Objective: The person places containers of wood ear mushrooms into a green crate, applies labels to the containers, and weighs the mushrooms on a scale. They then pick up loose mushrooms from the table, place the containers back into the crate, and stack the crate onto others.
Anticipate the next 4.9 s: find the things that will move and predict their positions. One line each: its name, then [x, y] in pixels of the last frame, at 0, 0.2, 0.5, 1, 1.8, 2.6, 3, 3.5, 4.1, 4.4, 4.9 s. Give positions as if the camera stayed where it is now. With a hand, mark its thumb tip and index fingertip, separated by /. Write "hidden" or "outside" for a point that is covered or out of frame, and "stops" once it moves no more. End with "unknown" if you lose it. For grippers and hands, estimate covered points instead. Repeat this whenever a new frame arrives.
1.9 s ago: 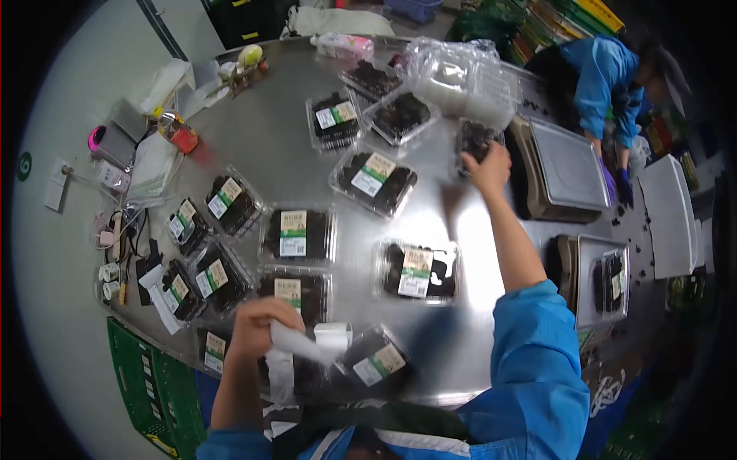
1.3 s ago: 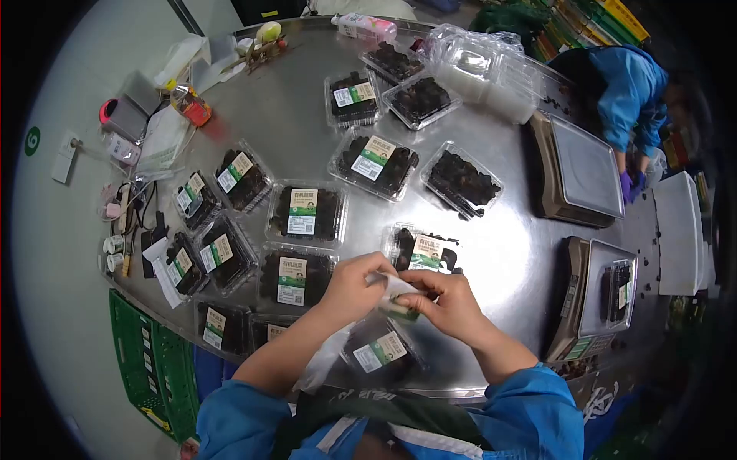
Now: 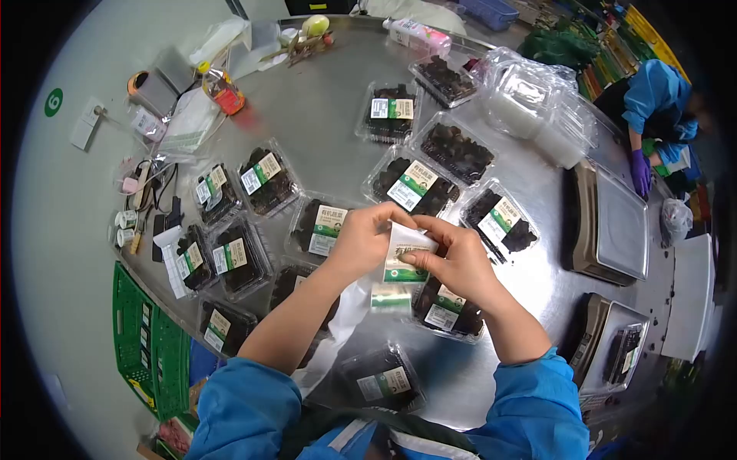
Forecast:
clear clamshell box of mushrooms: [444, 80] [444, 80] [444, 80] [435, 73] [406, 298] stops
white label backing strip: [401, 255] [396, 258] [334, 290] [314, 280] [355, 414] [331, 405] [373, 393] hidden hidden hidden hidden
green and white product label: [405, 262] [411, 258] [460, 144] stops
green and white product label: hidden hidden [344, 296] [326, 295] hidden [375, 331] [398, 303] [398, 303] [398, 303] [398, 303] hidden
left hand: [401, 230]/[409, 226] [398, 246]/[382, 246] [355, 260]/[341, 261] [312, 267]/[309, 262] [333, 402]/[347, 409] [326, 397]/[308, 392] [344, 407]/[339, 399] unknown
right hand: [406, 257]/[411, 224] [419, 259]/[425, 242] [456, 148]/[470, 133] [450, 77]/[455, 86] [446, 345]/[484, 323] [377, 333]/[385, 325] [430, 282]/[442, 266] unknown

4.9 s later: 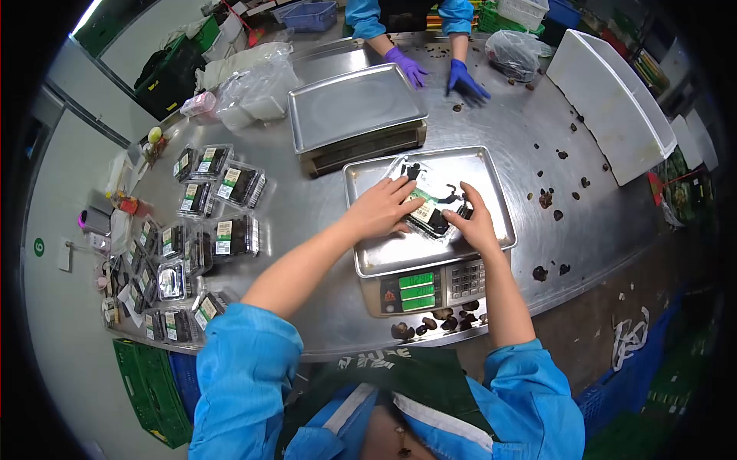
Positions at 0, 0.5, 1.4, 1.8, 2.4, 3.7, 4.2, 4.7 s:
clear clamshell box of mushrooms: [428, 200] [422, 197] [402, 194] [399, 194] [403, 194] [426, 206] stops
left hand: [405, 229]/[422, 201] [442, 212]/[453, 202] [393, 232]/[396, 212] [388, 233]/[390, 217] [392, 239]/[398, 221] [448, 196]/[447, 194] [284, 339]/[286, 336] [378, 207]/[377, 200]
right hand: [448, 211]/[463, 183] [461, 195]/[463, 180] [413, 187]/[416, 179] [414, 187]/[419, 184] [419, 193]/[423, 187] [453, 215]/[455, 205] [501, 180]/[488, 182] [453, 245]/[460, 236]

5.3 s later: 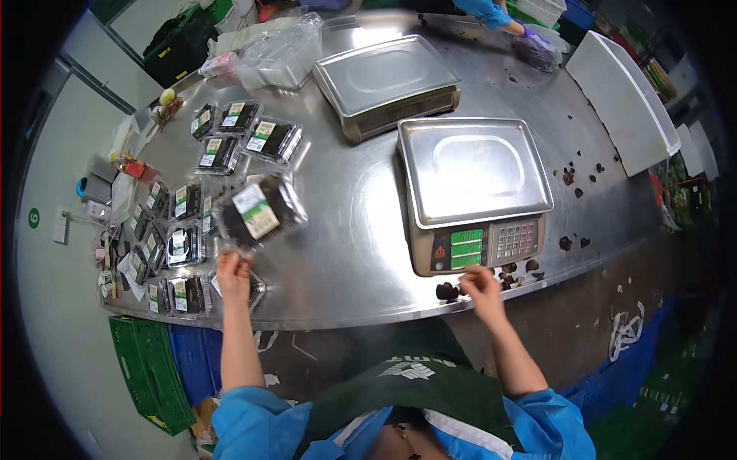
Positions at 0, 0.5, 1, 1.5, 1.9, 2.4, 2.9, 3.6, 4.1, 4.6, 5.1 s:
clear clamshell box of mushrooms: [259, 212] [197, 191] stops
digital scale with green display: [476, 192] [473, 192] [410, 195] [358, 205] [362, 210] [367, 198] stops
handful of loose wood ear mushrooms: [484, 284] [484, 284] [484, 284] [484, 284] [484, 284] [535, 270] [559, 231] [556, 101] [556, 101] [556, 101] hidden
left hand: [234, 255]/[230, 248] [372, 221]/[372, 224] [326, 229]/[333, 226] [303, 289]/[294, 283] [437, 301]/[445, 270] [531, 272]/[541, 246] [565, 234]/[564, 216] [536, 136]/[536, 125] [538, 233]/[538, 224] [468, 369]/[461, 363] [383, 447]/[376, 438]
right hand: [462, 282]/[466, 268] [545, 205]/[534, 208] [484, 212]/[481, 194] [461, 229]/[459, 219] [552, 262]/[569, 245] [561, 270]/[567, 240] [565, 234]/[562, 218] [591, 207]/[597, 192] [590, 162]/[598, 148] [486, 219]/[488, 215] [456, 182]/[467, 185]

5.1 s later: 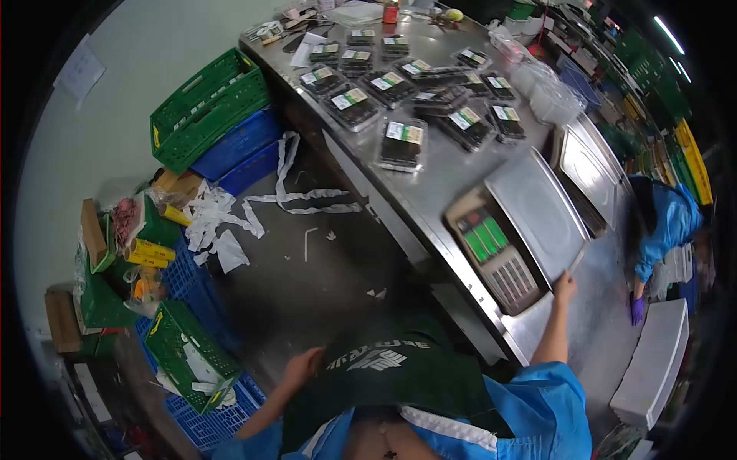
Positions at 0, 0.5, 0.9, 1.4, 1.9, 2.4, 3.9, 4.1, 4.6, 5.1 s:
sheet of small green stickers: [306, 49] [306, 49] [306, 49] [306, 49] [311, 59] [237, 47] [170, 80] [173, 81] [185, 97] [192, 107]
left hand: [325, 364]/[327, 351] [280, 273]/[285, 257] [247, 163]/[252, 163] [139, 47]/[158, 23] [202, 39]/[200, 48] [212, 37]/[212, 32] [156, 76]/[156, 76] [160, 73]/[160, 75] [174, 83]/[174, 85] [178, 96]/[178, 98]
right hand: [565, 268]/[564, 278] [420, 169]/[415, 157] [274, 151]/[273, 149] [224, 98]/[228, 97] [314, 30]/[306, 37] [234, 29]/[229, 32] [162, 66]/[163, 64] [167, 63]/[169, 60] [196, 63]/[195, 62] [229, 83]/[231, 78]

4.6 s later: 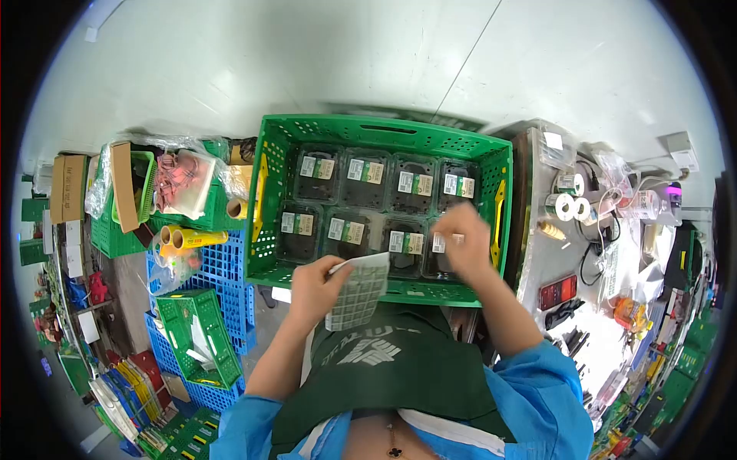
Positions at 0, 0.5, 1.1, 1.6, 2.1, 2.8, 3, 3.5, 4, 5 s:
sheet of small green stickers: [358, 290] [358, 301] [355, 277] [350, 264] [352, 259] [357, 302] [363, 301] [331, 310] [322, 314] [310, 299]
left hand: [352, 272]/[349, 270] [344, 284]/[342, 281] [330, 262]/[323, 251] [334, 276]/[321, 251] [329, 276]/[323, 264] [345, 279]/[331, 285] [348, 283]/[335, 285] [312, 307]/[307, 305] [298, 317]/[294, 315] [285, 309]/[270, 298]
right hand: [438, 234]/[439, 236] [444, 195]/[455, 183] [373, 250]/[364, 220] [355, 268]/[346, 243] [350, 262]/[347, 248] [339, 278]/[338, 255] [343, 263]/[346, 254] [352, 186]/[362, 173] [299, 218]/[297, 198] [309, 304]/[295, 271]

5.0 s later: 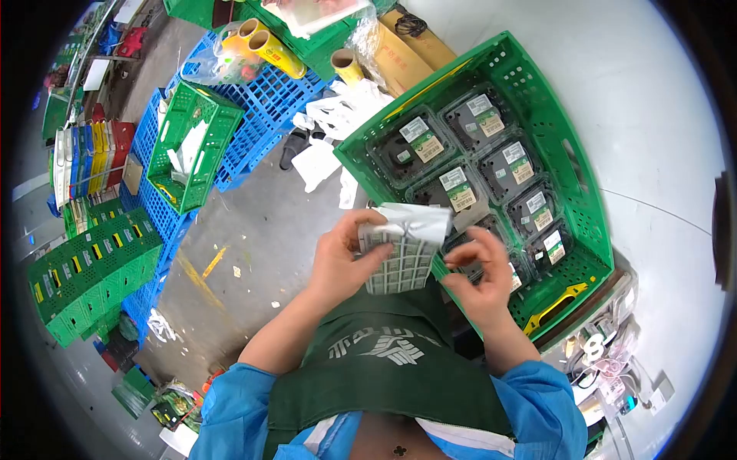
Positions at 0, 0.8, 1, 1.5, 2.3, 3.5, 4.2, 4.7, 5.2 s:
sheet of small green stickers: [403, 247] [458, 301] [458, 312] [458, 332] [406, 292] [443, 359] [425, 428] [418, 445] outside
left hand: [388, 252]/[382, 223] [452, 289]/[455, 279] [461, 291]/[450, 285] [469, 306]/[447, 304] [398, 278]/[390, 272] [452, 356]/[456, 346] [430, 429]/[435, 423] [424, 446]/[430, 441] outside
right hand: [435, 279]/[456, 232] [480, 295]/[489, 285] [485, 295]/[487, 292] [479, 312]/[493, 292] [478, 264]/[490, 262] [449, 443]/[457, 446] [443, 436]/[460, 431] [421, 448]/[431, 449] outside

